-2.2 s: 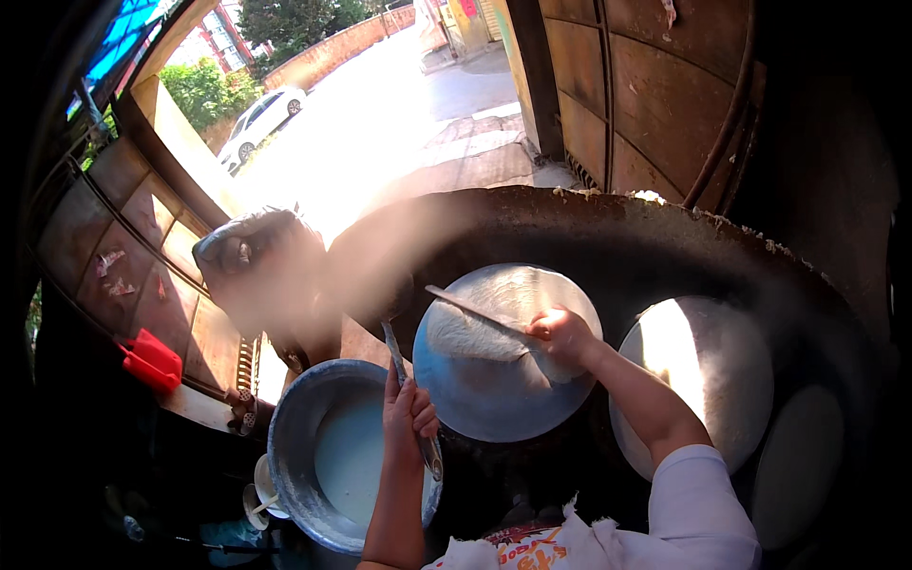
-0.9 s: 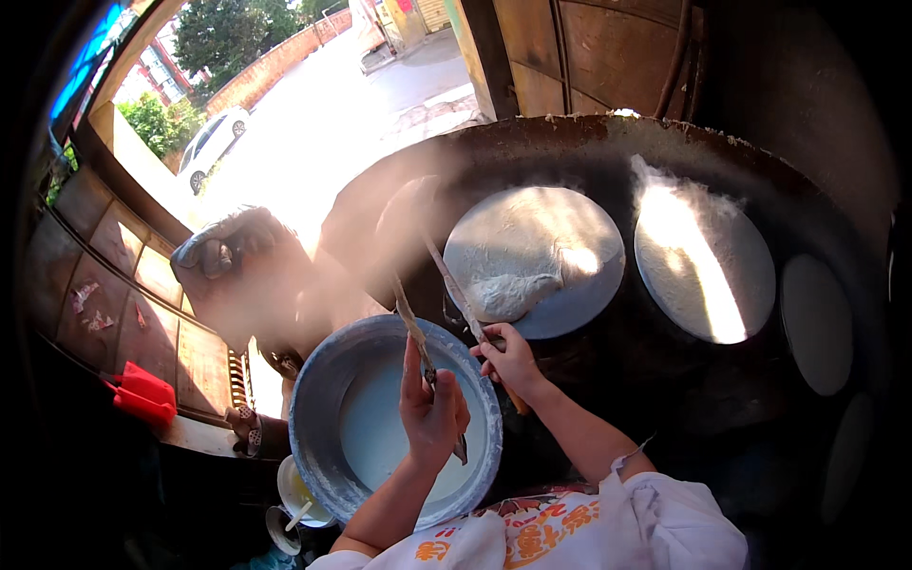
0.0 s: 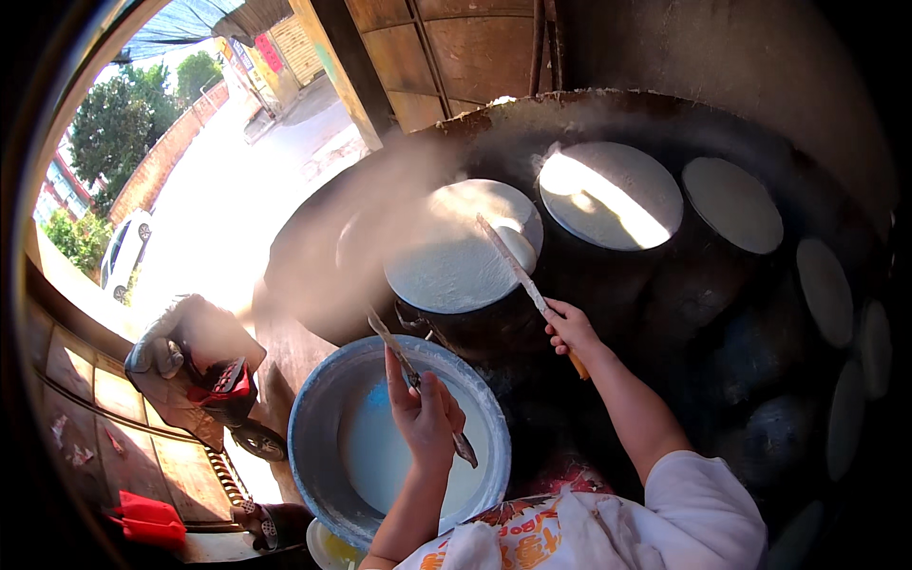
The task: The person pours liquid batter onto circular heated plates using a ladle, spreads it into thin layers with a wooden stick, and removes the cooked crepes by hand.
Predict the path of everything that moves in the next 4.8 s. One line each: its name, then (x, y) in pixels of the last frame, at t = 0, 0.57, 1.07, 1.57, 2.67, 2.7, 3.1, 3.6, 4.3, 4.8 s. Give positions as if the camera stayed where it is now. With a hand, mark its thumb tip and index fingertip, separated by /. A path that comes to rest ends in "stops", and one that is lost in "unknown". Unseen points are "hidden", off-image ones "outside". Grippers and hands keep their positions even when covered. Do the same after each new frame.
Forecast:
metal ladle: (398, 353) (480, 237) (492, 235) (475, 258) hidden hidden hidden hidden hidden hidden
long flat wooden stick: (529, 288) (510, 218) (540, 240) (470, 254) (857, 316) (859, 318) (851, 285) (841, 236) (872, 237) hidden
thin round crepe: (825, 291) (825, 291) (825, 291) (825, 291) (825, 291) (825, 291) (829, 304) (838, 273) (868, 267) hidden
left hand: (429, 375)/(390, 344) (510, 264)/(473, 243) (473, 230)/(479, 238) (477, 262)/(475, 270) (772, 354)/(770, 345) (778, 358)/(777, 350) (792, 280)/(791, 278) (813, 245)/(822, 232) (832, 195)/(828, 191) unknown
right hand: (546, 311)/(541, 300) (548, 253)/(542, 244) (568, 262)/(560, 253) (532, 304)/(523, 293) (830, 358)/(834, 367) (832, 356)/(835, 365) (840, 331)/(839, 327) (854, 312)/(859, 309) (874, 342)/(873, 343) unknown

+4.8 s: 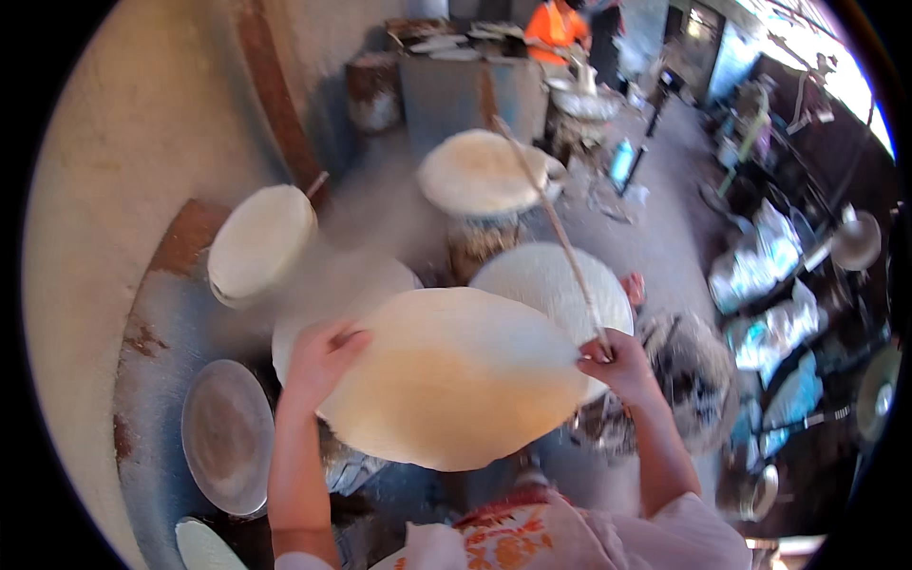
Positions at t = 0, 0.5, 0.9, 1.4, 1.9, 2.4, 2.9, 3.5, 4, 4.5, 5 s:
long flat wooden stick: (559, 235) (600, 99) (555, 129) (364, 365) (233, 513) outside outside hidden hidden hidden (311, 545)
thin round crepe: (453, 376) (473, 126) (480, 169) (468, 171) stops
left hand: (364, 341)/(351, 344) (415, 158)/(419, 148) (411, 223)/(417, 210) (341, 489)/(326, 478) outside outside outside unknown
right hand: (580, 360)/(588, 358) (557, 142)/(555, 136) (540, 186)/(532, 179) (406, 361)/(387, 348) (274, 490)/(259, 484) outside outside outside unknown

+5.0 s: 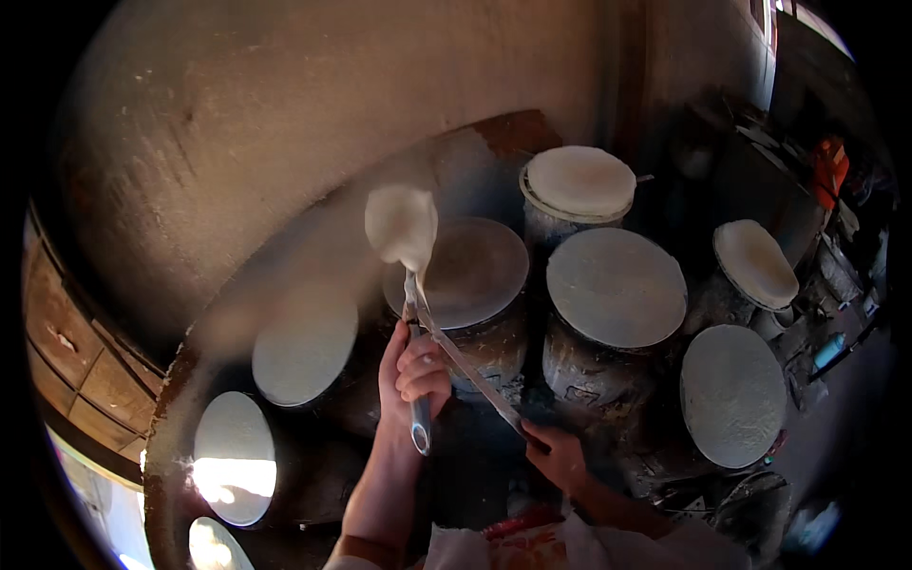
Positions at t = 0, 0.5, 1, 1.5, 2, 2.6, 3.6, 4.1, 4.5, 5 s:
metal ladle: (412, 306) (499, 266) (453, 246) (422, 251) (417, 300) (441, 301) (432, 326) (445, 282) (373, 259) (325, 299)
long flat wooden stick: (473, 375) (532, 308) (521, 279) (504, 250) (467, 262) (483, 234) (474, 286) (487, 284) (412, 320) (489, 314)
left hand: (405, 320)/(397, 347) (496, 283)/(498, 269) (443, 277)/(448, 258) (418, 286)/(416, 265) (424, 314)/(409, 303) (456, 356)/(436, 340) (448, 393)/(426, 378) (450, 326)/(429, 317) (367, 299)/(367, 279) (348, 333)/(337, 305)
right hand: (530, 425)/(531, 403) (524, 343)/(532, 332) (520, 336)/(522, 319) (523, 290)/(516, 278) (515, 284)/(502, 273) (526, 253)/(516, 247) (529, 270)/(515, 271) (543, 293)/(531, 290) (414, 334)/(417, 330) (483, 329)/(488, 320)

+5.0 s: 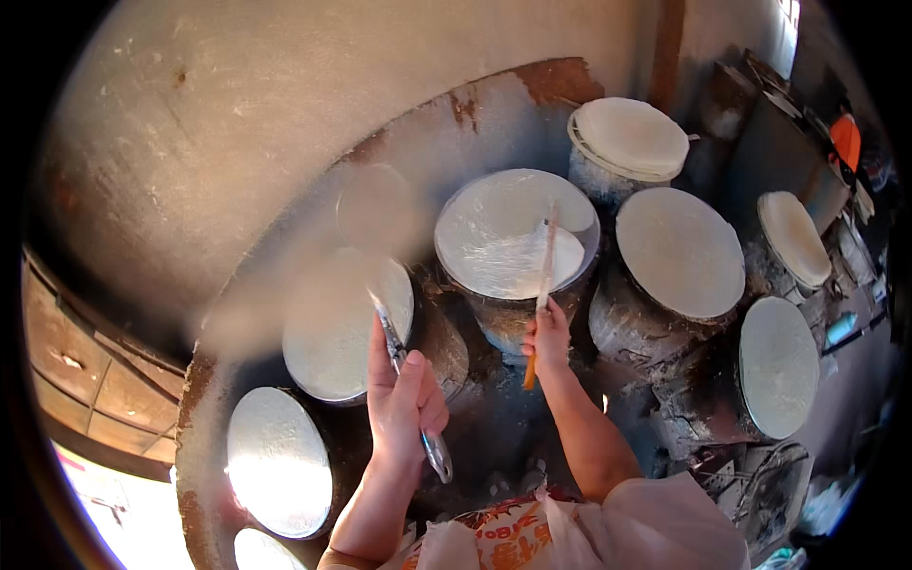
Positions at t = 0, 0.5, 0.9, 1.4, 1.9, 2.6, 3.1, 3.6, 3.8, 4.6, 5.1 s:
metal ladle: (386, 325) (466, 279) (519, 245) (511, 247) (535, 282) (360, 490) outside hidden hidden hidden hidden
long flat wooden stick: (544, 289) (571, 275) (590, 261) (592, 254) (557, 292) (503, 334) (379, 362) (299, 259) (292, 271) (296, 159) (741, 164)
thin round crepe: (346, 328) (346, 328) (346, 328) (346, 328) (346, 328) (346, 328) (346, 328) (346, 328) (341, 328) (317, 285) (686, 240)
left hand: (411, 356)/(385, 314) (499, 316)/(471, 278) (550, 279)/(526, 249) (521, 243)/(520, 239) (547, 275)/(550, 287) (418, 551)/(410, 524) outside outside (275, 491)/(279, 494) (218, 371)/(219, 369) (612, 169)/(603, 170)
right hand: (540, 308)/(542, 296) (580, 301)/(575, 288) (614, 295)/(608, 285) (611, 301)/(609, 282) (579, 331)/(575, 323) (585, 350)/(571, 337) (456, 417)/(458, 410) (353, 267)/(354, 257) (345, 264)/(347, 259) (385, 207)/(395, 202) (738, 245)/(748, 252)

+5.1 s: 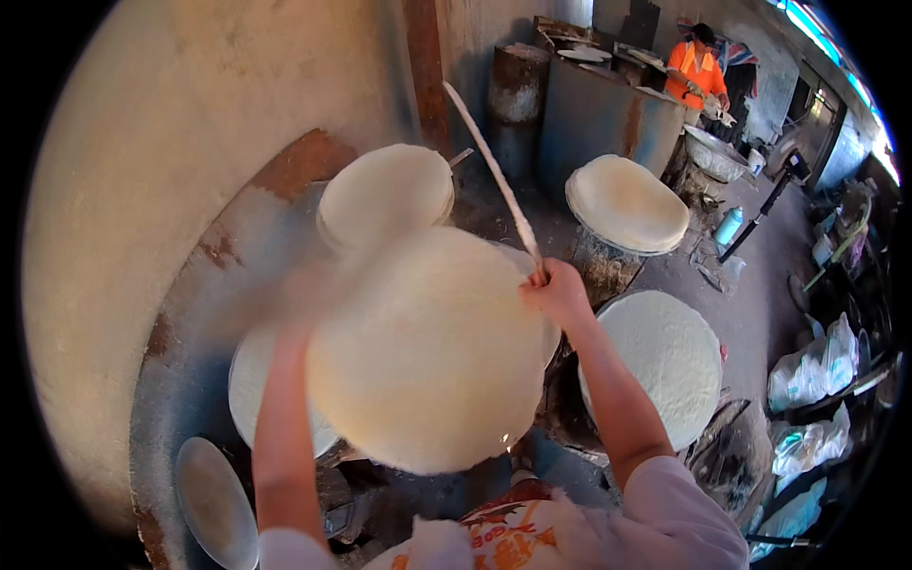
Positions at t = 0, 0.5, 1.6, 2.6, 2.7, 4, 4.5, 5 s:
long flat wooden stick: (499, 181) (485, 225) (391, 342) (718, 174) (740, 162) (324, 486) outside outside
thin round crepe: (425, 349) (465, 325) (446, 325) (610, 144) (631, 149) hidden hidden hidden
thin round crepe: (539, 306) (539, 306) (445, 327) (601, 148) (627, 153) hidden hidden hidden
left hand: (336, 276)/(330, 280) (406, 273)/(401, 266) (387, 279)/(391, 267) (573, 105)/(571, 104) (591, 162)/(597, 157) unknown
right hand: (527, 287)/(545, 288) (526, 279)/(532, 276) (497, 335)/(495, 325) (693, 172)/(705, 171) (700, 184)/(703, 186) (421, 517)/(405, 526) outside outside

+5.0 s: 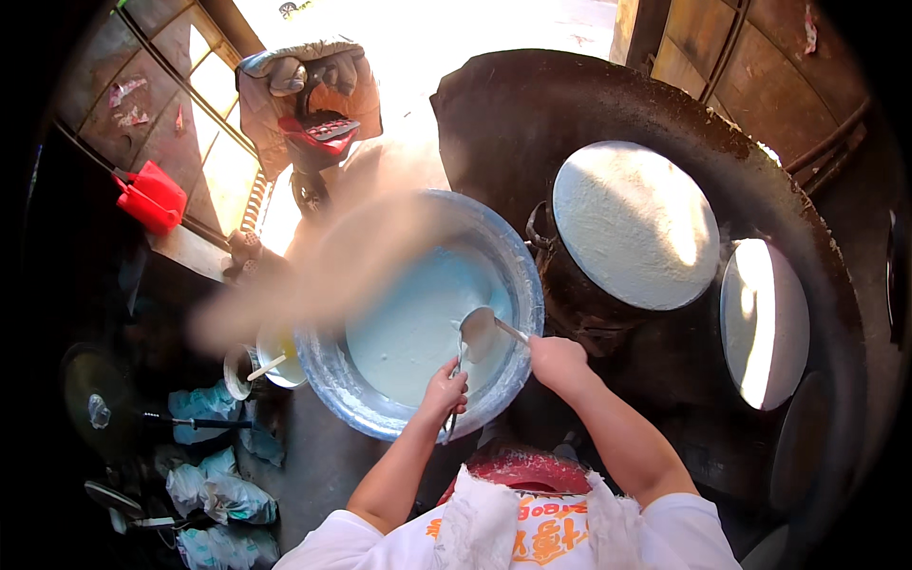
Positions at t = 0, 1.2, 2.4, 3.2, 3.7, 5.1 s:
metal ladle: (460, 356) (289, 155) (801, 471) (818, 417) (809, 390) (822, 418)
long flat wooden stick: (513, 332) (480, 184) (756, 500) (799, 483) (794, 469) (826, 438)
left hand: (463, 375)/(455, 354) (275, 200)/(275, 274) (798, 479)/(801, 477) (813, 430)/(818, 419) (802, 401)/(810, 390) (807, 452)/(811, 420)
right hand: (546, 340)/(544, 341) (542, 337)/(515, 287) (739, 502)/(743, 501) (765, 497)/(777, 494) (769, 485)/(779, 481) (804, 474)/(811, 461)

